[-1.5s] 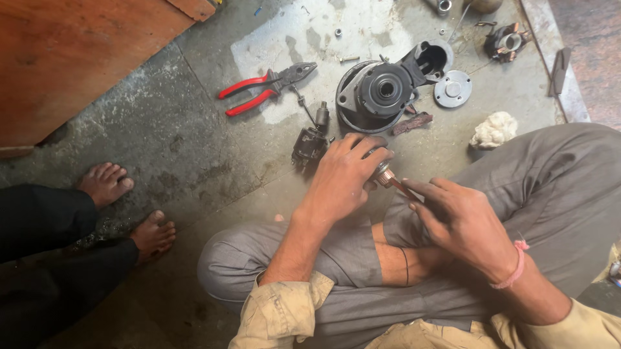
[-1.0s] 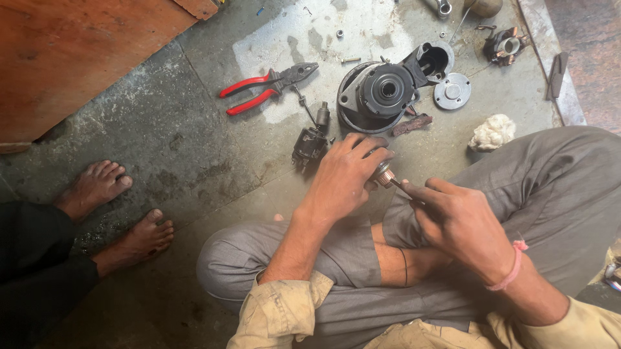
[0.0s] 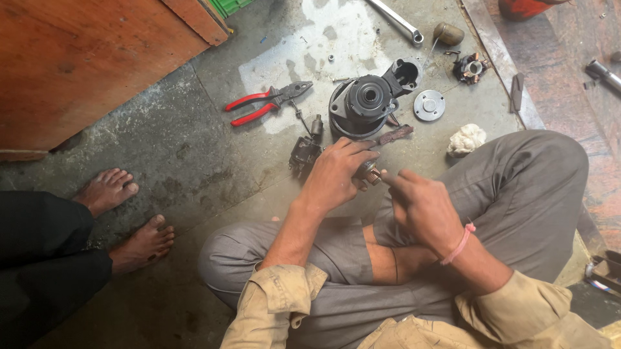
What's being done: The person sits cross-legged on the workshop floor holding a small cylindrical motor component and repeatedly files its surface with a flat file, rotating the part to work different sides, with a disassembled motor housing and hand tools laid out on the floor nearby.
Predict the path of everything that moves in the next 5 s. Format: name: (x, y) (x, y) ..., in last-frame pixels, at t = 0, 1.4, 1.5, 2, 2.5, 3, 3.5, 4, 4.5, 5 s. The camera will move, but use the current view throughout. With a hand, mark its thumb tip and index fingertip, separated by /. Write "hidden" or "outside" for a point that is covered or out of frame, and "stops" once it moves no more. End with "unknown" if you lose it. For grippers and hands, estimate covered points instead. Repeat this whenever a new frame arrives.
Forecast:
cylindrical motor armature with copper end: (366, 170) (369, 164) (369, 164) (366, 166) (368, 167) (368, 167) (371, 168) (371, 169) (373, 172) (378, 180)
thin red flat file blade: (394, 188) (425, 188) (423, 187) (410, 186) (408, 196) (409, 196) (409, 207) (410, 209) (408, 212) (416, 215)
left hand: (361, 187)/(375, 154) (366, 179)/(375, 151) (371, 183)/(374, 149) (369, 173)/(370, 147) (373, 173)/(371, 149) (374, 172)/(372, 147) (376, 174)/(373, 150) (375, 172)/(373, 148) (372, 175)/(376, 154) (380, 184)/(381, 162)
right hand: (397, 195)/(383, 174) (400, 182)/(399, 172) (399, 180)/(397, 170) (392, 175)/(388, 165) (399, 185)/(393, 176) (398, 189)/(394, 179) (402, 196)/(393, 184) (402, 197)/(393, 184) (399, 194)/(392, 186) (400, 200)/(398, 192)

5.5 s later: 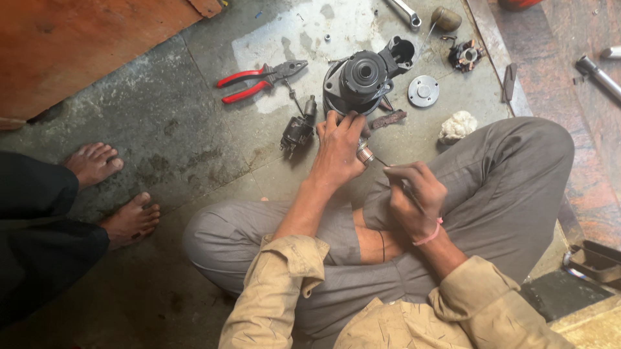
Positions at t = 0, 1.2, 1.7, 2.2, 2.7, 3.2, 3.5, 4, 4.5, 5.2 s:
cylindrical motor armature with copper end: (361, 149) (367, 148) (364, 147) (368, 147) (366, 149) (365, 149) (366, 147) (365, 147) (351, 140) (352, 130)
thin red flat file blade: (407, 186) (404, 184) (398, 181) (402, 183) (402, 188) (399, 191) (408, 186) (406, 179) (402, 181) (398, 167)
left hand: (362, 153)/(364, 131) (369, 154)/(369, 123) (367, 152)/(369, 130) (369, 156)/(373, 130) (368, 156)/(370, 133) (368, 155)/(370, 133) (371, 156)/(371, 134) (364, 154)/(366, 125) (357, 157)/(358, 132) (376, 142)/(361, 119)
right hand: (393, 175)/(390, 169) (388, 169)/(402, 176) (385, 166)/(398, 175) (387, 168)/(399, 173) (387, 176)/(399, 182) (382, 172)/(395, 181) (389, 171)/(404, 176) (389, 163)/(402, 171) (386, 174)/(396, 175) (382, 155)/(395, 158)

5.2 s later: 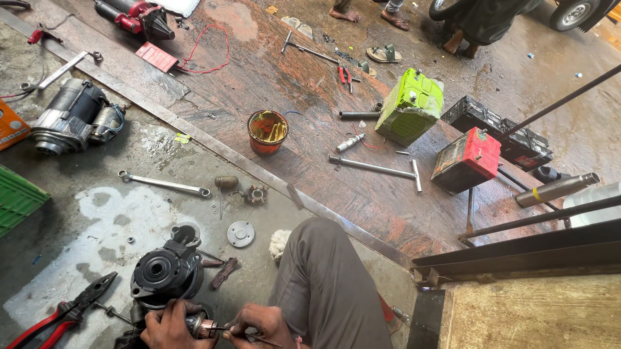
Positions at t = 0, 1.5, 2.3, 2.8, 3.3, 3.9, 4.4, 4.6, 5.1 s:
thin red flat file blade: (247, 335) (237, 324) (246, 320) (242, 324) (239, 326) (244, 326) (245, 327) (238, 327) (240, 326)
left hand: (225, 318)/(198, 306) (198, 318)/(186, 300) (197, 320)/(184, 298) (193, 319)/(177, 292) (195, 320)/(182, 294) (199, 320)/(182, 290) stops
right hand: (227, 335)/(239, 329) (215, 321)/(230, 318) (226, 319)/(238, 317) (222, 321)/(233, 321) (215, 321)/(230, 320) (223, 323)/(237, 322) (224, 324)/(237, 322) (218, 323)/(234, 321) (219, 323)/(231, 319)

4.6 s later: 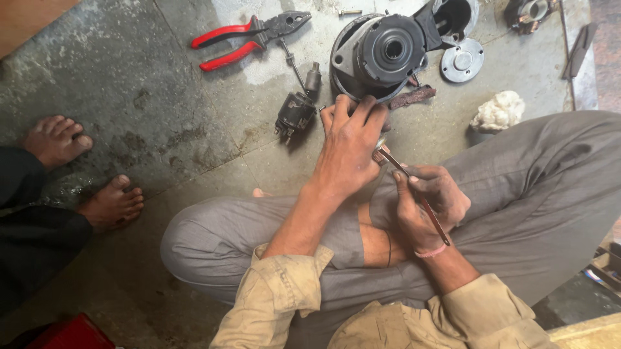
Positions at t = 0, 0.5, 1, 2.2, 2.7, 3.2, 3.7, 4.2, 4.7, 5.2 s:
thin red flat file blade: (418, 194) (420, 194) (417, 189) (434, 185) (433, 185) (416, 186) (425, 196) (413, 194) (414, 198) (412, 211)
left hand: (378, 150)/(384, 112) (379, 147)/(383, 109) (375, 147)/(382, 107) (372, 142)/(383, 106) (377, 142)/(385, 111) (374, 142)/(387, 118) (379, 148)/(388, 127) (380, 147)/(389, 123) (380, 155)/(387, 135) (375, 156)/(386, 134)
right hand: (398, 172)/(418, 186) (396, 171)/(415, 181) (397, 170)/(413, 178) (408, 168)/(423, 173) (406, 167)/(420, 172) (395, 163)/(410, 173) (402, 176)/(420, 186) (394, 167)/(414, 183) (394, 174)/(412, 189) (393, 179)/(408, 195)

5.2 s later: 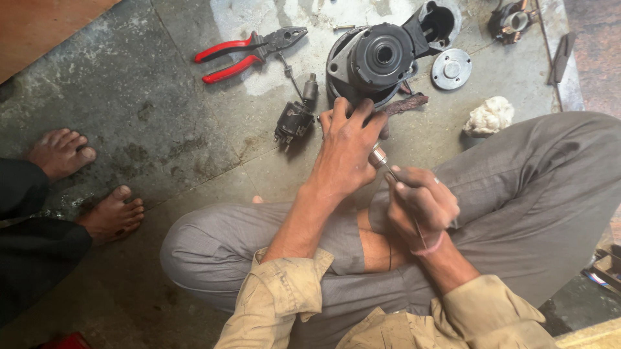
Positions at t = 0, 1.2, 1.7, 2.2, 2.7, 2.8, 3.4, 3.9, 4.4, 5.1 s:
thin red flat file blade: (409, 207) (433, 188) (424, 186) (422, 199) (420, 207) (420, 206) (413, 205) (413, 206) (415, 201) (421, 198)
right hand: (389, 176)/(405, 190) (405, 169)/(426, 178) (397, 163)/(416, 174) (399, 170)/(418, 184) (399, 177)/(415, 193) (400, 179)/(415, 192) (396, 176)/(409, 189) (395, 175)/(406, 189) (399, 173)/(412, 189) (399, 177)/(420, 194)

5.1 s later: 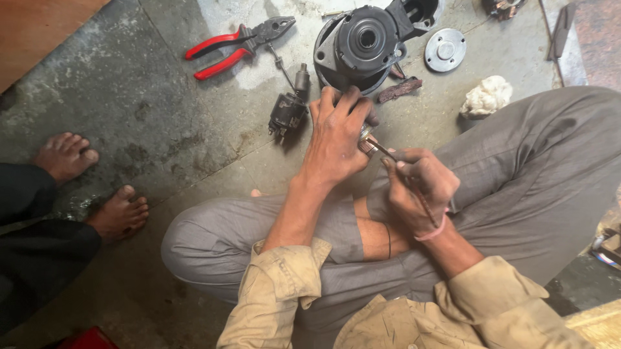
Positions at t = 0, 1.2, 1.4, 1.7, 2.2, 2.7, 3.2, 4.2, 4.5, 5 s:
thin red flat file blade: (409, 180) (409, 179) (414, 185) (414, 177) (414, 196) (421, 183) (416, 185) (412, 184) (411, 185) (412, 196)
left hand: (368, 142)/(370, 120) (366, 144)/(370, 122) (365, 142)/(370, 122) (365, 145)/(370, 124) (366, 143)/(372, 122) (365, 144)/(370, 123) (365, 144)/(369, 123) (369, 151)/(375, 125) (374, 157)/(375, 130) (369, 150)/(373, 126)
right hand: (387, 161)/(408, 176) (386, 159)/(403, 168) (389, 163)/(406, 172) (390, 162)/(407, 166) (394, 167)/(406, 182) (394, 164)/(404, 159) (392, 166)/(397, 164) (388, 158)/(403, 163) (386, 160)/(399, 164) (389, 169)/(402, 178)

